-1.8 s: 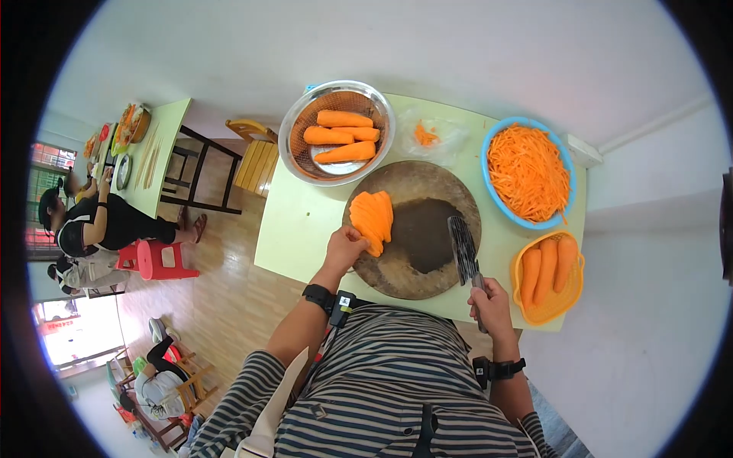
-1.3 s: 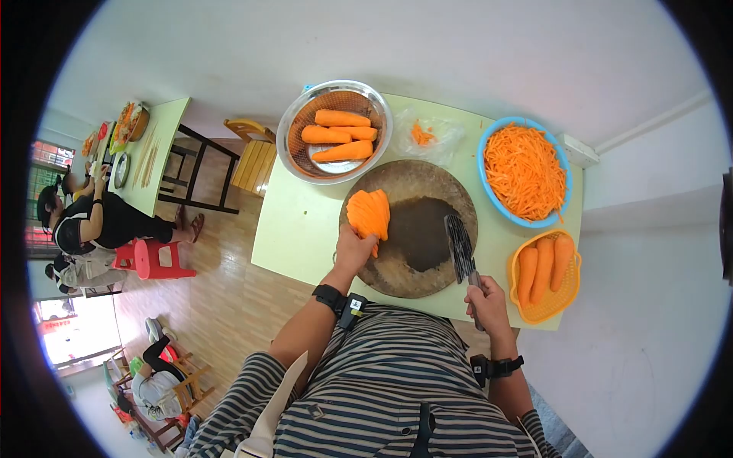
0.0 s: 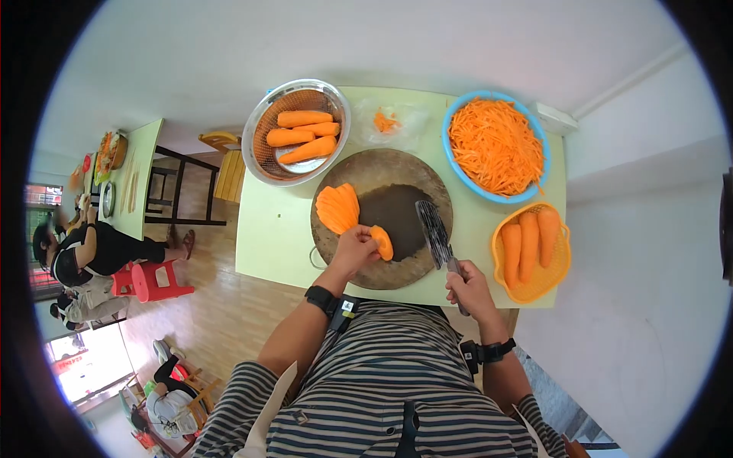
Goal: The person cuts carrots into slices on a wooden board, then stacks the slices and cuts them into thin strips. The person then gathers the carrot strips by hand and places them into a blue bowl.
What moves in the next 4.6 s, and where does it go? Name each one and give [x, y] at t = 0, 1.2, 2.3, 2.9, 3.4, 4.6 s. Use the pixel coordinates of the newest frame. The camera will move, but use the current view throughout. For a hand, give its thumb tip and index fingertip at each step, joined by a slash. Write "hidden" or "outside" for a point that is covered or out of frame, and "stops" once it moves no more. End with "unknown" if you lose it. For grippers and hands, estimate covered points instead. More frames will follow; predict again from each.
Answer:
patterned steel cleaver: [436, 238] [424, 229] [419, 231] [418, 239] [417, 233] [418, 226]
small stack of carrot slices: [381, 243] [402, 223] [401, 220] hidden hidden [402, 218]
left hand: [378, 242]/[375, 234] [398, 224]/[390, 214] [408, 232]/[409, 223] [401, 239]/[407, 227] [403, 238]/[406, 227] [408, 233]/[410, 221]
right hand: [449, 273]/[449, 271] [433, 266]/[442, 260] [434, 266]/[438, 253] [431, 277]/[437, 264] [430, 267]/[436, 256] [433, 261]/[438, 253]

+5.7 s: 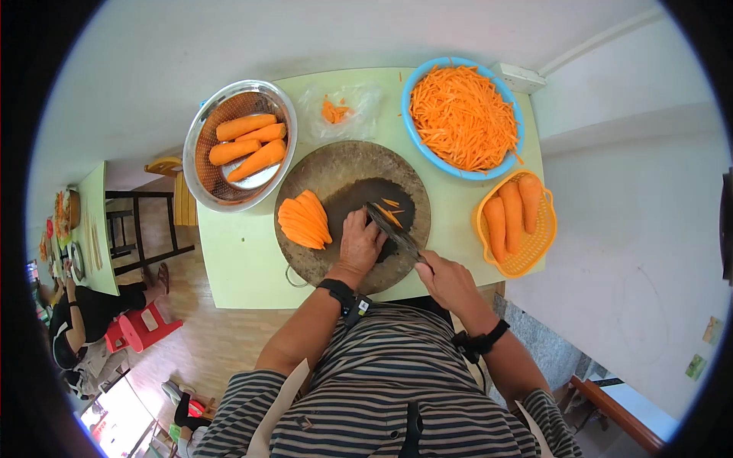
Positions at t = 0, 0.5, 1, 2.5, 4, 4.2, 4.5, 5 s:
right hand: [419, 267]/[424, 255] [421, 267]/[425, 257] [415, 255]/[418, 245] [419, 250]/[420, 244] [415, 258]/[420, 252] [415, 251]/[419, 243] [418, 263]/[422, 255] [414, 250]/[420, 247]

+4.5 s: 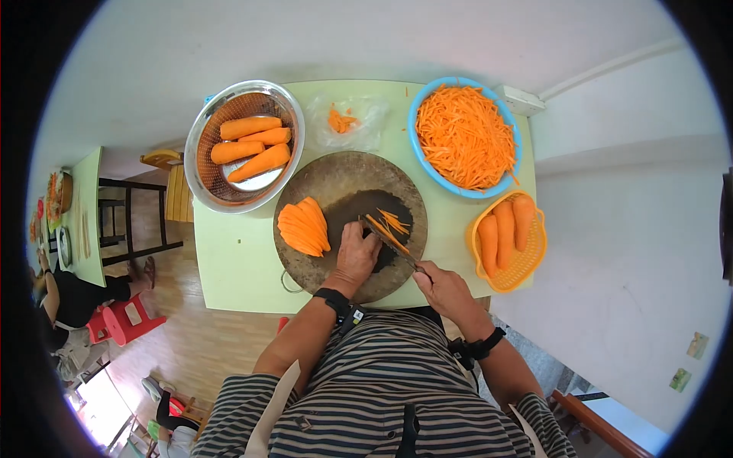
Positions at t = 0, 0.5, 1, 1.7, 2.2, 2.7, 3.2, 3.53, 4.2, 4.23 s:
patterned steel cleaver: [391, 243] [389, 235] [392, 243] [390, 226] [388, 237] [392, 245] [389, 228] [395, 245] [385, 226] [386, 226]
right hand: [416, 276]/[419, 267] [412, 263]/[417, 259] [414, 275]/[418, 267] [413, 256]/[415, 252] [408, 265]/[414, 258] [415, 274]/[418, 268] [411, 256]/[413, 251] [415, 272]/[417, 267] [409, 255]/[413, 252] [410, 256]/[413, 252]

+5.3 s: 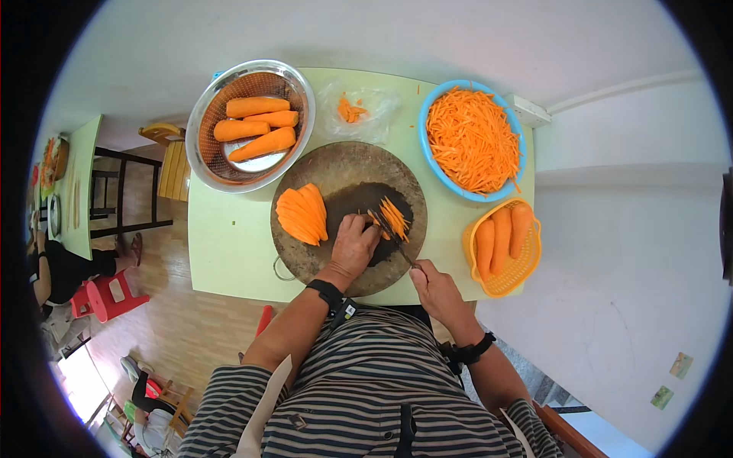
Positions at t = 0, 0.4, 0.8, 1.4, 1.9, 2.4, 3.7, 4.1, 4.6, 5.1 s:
patterned steel cleaver: [393, 238] [386, 230] [390, 229] [391, 220] [394, 238] [389, 226] [392, 234] [389, 232] [387, 221] [390, 233]
right hand: [413, 271]/[415, 266] [403, 261]/[408, 258] [409, 261]/[411, 256] [409, 252]/[411, 250] [411, 269]/[414, 266] [412, 260]/[413, 257] [414, 266]/[415, 265] [411, 264]/[413, 265] [410, 255]/[410, 253] [413, 266]/[414, 267]

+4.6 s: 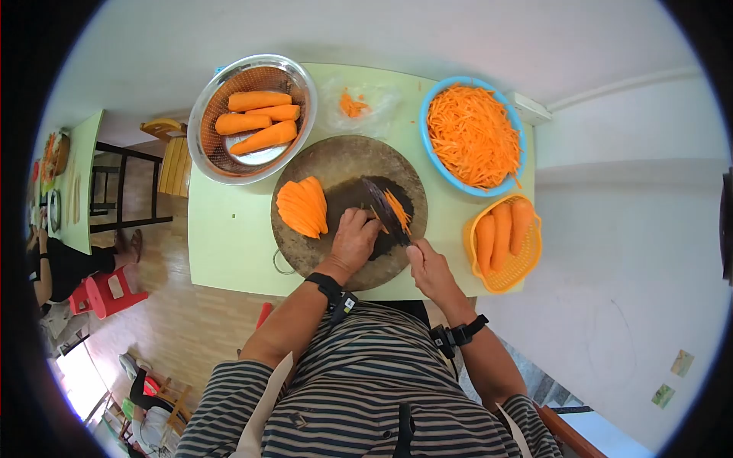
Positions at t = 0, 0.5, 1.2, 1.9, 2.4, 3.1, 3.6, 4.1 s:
right hand: [411, 248]/[411, 246] [414, 259]/[414, 261] [412, 251]/[411, 252] [411, 256]/[411, 259] [405, 243]/[405, 242] [411, 260]/[412, 263] [405, 257]/[408, 259] [415, 240]/[411, 241]

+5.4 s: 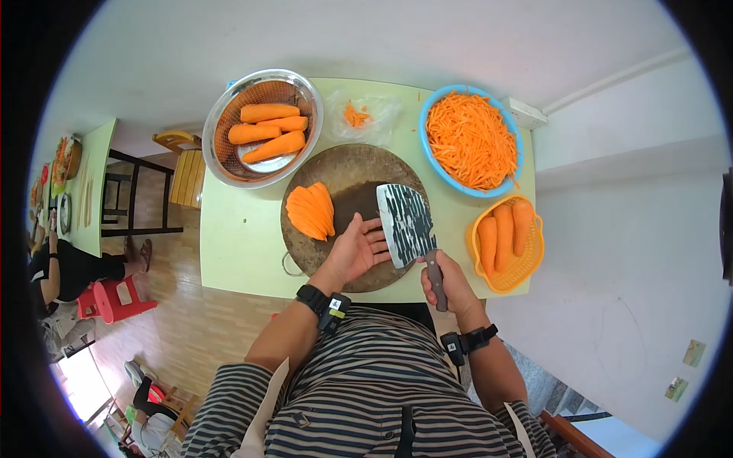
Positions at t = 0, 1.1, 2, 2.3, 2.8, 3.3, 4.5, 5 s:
patterned steel cleaver: [408, 227] [426, 218] [487, 250] [499, 256] [493, 249] [467, 245] [407, 237] [402, 246]
bunch of thin carrot strips: [397, 216] [397, 216] [397, 216] [397, 216] [397, 216] [397, 216] [387, 219] [385, 226]
small pinch of carrot strips: hidden [381, 236] [468, 135] [470, 130] hidden hidden hidden hidden
left hand: [361, 214]/[383, 220] [369, 219]/[382, 223] [469, 115]/[473, 127] [479, 123]/[473, 125] [452, 116]/[445, 111] [406, 180]/[394, 181] [380, 228]/[374, 202] [377, 233]/[378, 211]
right hand: [441, 249]/[420, 262] [451, 246]/[426, 256] [505, 283]/[478, 283] [513, 289]/[489, 289] [509, 280]/[486, 283] [486, 272]/[464, 279] [424, 260]/[417, 271] [418, 267]/[412, 279]

